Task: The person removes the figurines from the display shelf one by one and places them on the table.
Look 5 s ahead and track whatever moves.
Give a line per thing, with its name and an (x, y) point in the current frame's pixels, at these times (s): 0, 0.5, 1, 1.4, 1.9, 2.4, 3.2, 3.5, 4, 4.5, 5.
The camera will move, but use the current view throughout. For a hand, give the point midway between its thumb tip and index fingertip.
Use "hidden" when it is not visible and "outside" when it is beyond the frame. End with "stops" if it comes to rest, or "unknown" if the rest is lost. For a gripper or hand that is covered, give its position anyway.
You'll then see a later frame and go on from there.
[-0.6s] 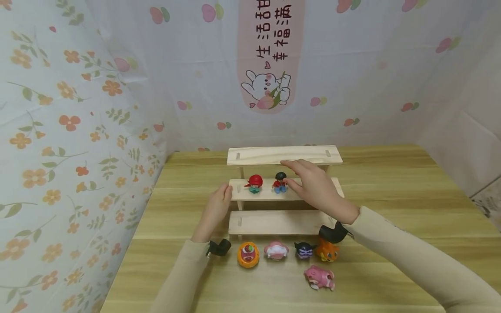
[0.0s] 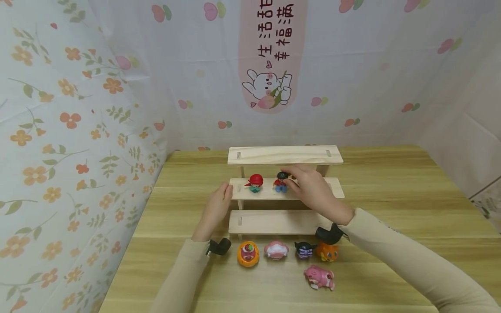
black-haired figurine in red jacket: (281, 183) (288, 187) (296, 202) (297, 220) (296, 249) (292, 273) stops
right hand: (285, 176) (292, 183) (299, 200) (300, 218) (299, 249) (295, 275) (295, 273) (293, 270) (289, 240) (278, 206) (264, 181)

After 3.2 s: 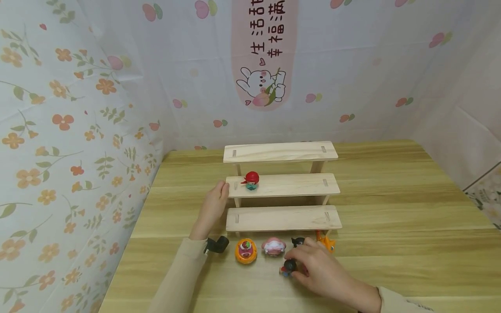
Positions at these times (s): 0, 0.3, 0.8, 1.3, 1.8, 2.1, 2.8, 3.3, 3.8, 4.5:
red-haired mermaid figurine: (251, 180) (251, 180) (251, 180) (251, 180) (251, 180) (251, 180) (252, 181) (254, 184) (255, 190) (259, 232)
right hand: (291, 269) (290, 265) (285, 236) (274, 202) (259, 178) (253, 177) (253, 180) (258, 185) (259, 193) (262, 237)

